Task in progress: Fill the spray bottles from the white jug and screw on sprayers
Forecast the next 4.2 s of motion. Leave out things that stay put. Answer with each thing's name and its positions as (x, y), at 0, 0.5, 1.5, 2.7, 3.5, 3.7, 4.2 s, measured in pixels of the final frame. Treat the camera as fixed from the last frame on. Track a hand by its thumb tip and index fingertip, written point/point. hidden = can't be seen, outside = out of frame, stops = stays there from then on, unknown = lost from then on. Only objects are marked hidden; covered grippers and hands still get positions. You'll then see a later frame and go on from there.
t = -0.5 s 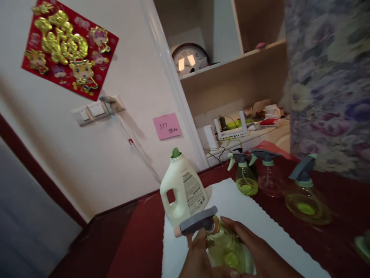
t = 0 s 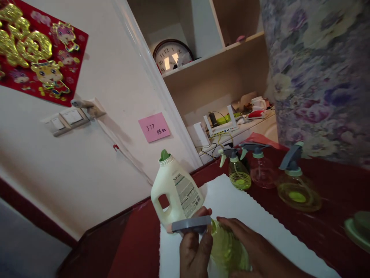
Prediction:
white jug with green spout: (176, 192) (176, 192) (176, 192) (176, 192) (169, 192) (150, 201) (118, 260)
ribbed yellow bottle: (228, 249) (226, 247) (233, 248) hidden hidden (229, 241) (227, 240)
grey sprayer head with peach nozzle: (191, 225) (157, 218) (89, 259) (126, 268) (126, 268) (126, 268) hidden
left hand: (206, 228)/(204, 210) (177, 221)/(178, 201) (114, 249)/(118, 229) (132, 235)/(134, 220) (153, 186)/(154, 188) (130, 192)/(128, 197) (100, 252)/(96, 247)
right hand: (239, 273)/(215, 220) (240, 276)/(217, 219) (236, 262)/(225, 219) unknown

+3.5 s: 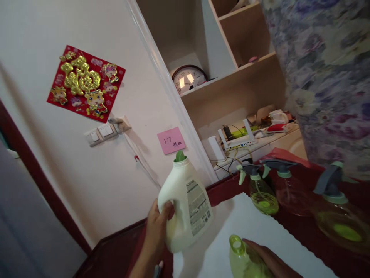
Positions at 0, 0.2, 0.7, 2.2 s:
white jug with green spout: (186, 205) (169, 215) outside (175, 249)
ribbed yellow bottle: hidden (257, 276) (255, 274) (250, 266)
left hand: (172, 198)/(171, 200) (152, 201)/(150, 206) (126, 258)/(120, 253) (149, 245)/(149, 233)

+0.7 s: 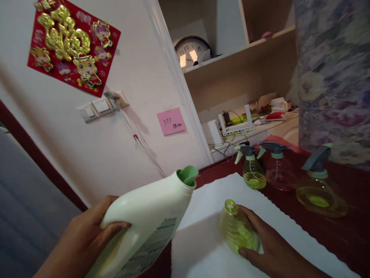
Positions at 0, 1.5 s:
white jug with green spout: (145, 225) (181, 205)
left hand: (132, 215)/(125, 213) (151, 207)/(150, 199)

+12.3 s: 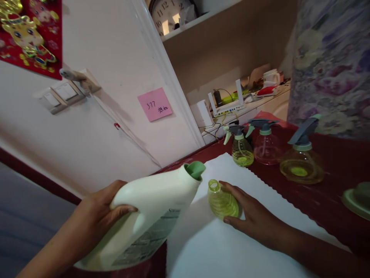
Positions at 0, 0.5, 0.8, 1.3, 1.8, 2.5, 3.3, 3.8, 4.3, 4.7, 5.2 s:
white jug with green spout: (147, 216) (169, 166) (181, 167) (182, 172) (178, 171) stops
grey sprayer head with peach nozzle: hidden (144, 222) (144, 222) (144, 222) (144, 222) (140, 224) (158, 140) (201, 166) (206, 172) (206, 174) (212, 184)
left hand: (135, 201)/(129, 200) (149, 163)/(148, 168) (166, 167)/(165, 170) (169, 174)/(168, 174) (145, 196)/(144, 189) (138, 231)/(146, 218) (165, 149)/(156, 140) (206, 174)/(197, 164) (212, 181)/(203, 171) (212, 181)/(205, 171) (213, 185)/(208, 170)
right hand: (227, 217)/(218, 183) (227, 215)/(219, 184) (227, 215)/(219, 184) (228, 214)/(222, 185) (228, 212)/(225, 186) (226, 214)/(222, 186) (228, 217)/(218, 183) (228, 218)/(217, 182) (229, 218)/(217, 182) (230, 219)/(220, 179) (215, 172)/(193, 173)

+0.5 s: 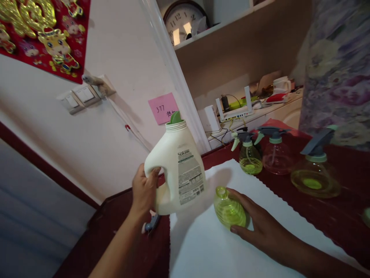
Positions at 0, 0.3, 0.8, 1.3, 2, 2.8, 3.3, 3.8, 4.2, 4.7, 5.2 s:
white jug with green spout: (178, 169) (189, 171) (189, 175) (185, 175) stops
grey sprayer head with peach nozzle: (151, 224) (151, 224) (151, 224) (151, 224) (146, 225) (172, 144) (210, 171) (214, 178) (215, 179) (220, 190) (220, 189)
left hand: (159, 165)/(156, 170) (174, 170)/(172, 173) (176, 177)/(174, 177) (152, 197)/(151, 190) (143, 231)/(152, 220) (179, 153)/(169, 143) (214, 179)/(205, 169) (220, 187)/(211, 176) (221, 187)/(213, 176) (221, 191)/(216, 176) (229, 201)/(221, 185)
right hand: (234, 223)/(226, 190) (234, 224)/(227, 190) (235, 223)/(229, 192) (235, 221)/(232, 193) (233, 222)/(230, 193) (235, 226)/(225, 189) (235, 227)/(225, 188) (236, 227)/(224, 189) (238, 228)/(228, 186) (224, 179)/(202, 177) (217, 186)/(214, 191)

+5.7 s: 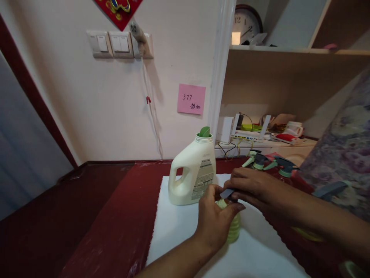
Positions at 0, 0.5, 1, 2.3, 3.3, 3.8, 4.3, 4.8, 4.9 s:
left hand: (242, 205)/(229, 195) (241, 204)/(233, 190) (236, 195)/(233, 187) (237, 196)/(237, 188) (241, 200)/(232, 185) (236, 197)/(235, 194) (239, 198)/(229, 185) (236, 196)/(233, 185) (234, 194)/(233, 185)
right hand: (231, 191)/(223, 197) (231, 191)/(221, 192) (230, 191)/(222, 187) (230, 191)/(223, 188) (231, 191)/(222, 188) (231, 191)/(223, 189) (230, 191)/(221, 187) (229, 192)/(221, 183) (234, 192)/(225, 172)

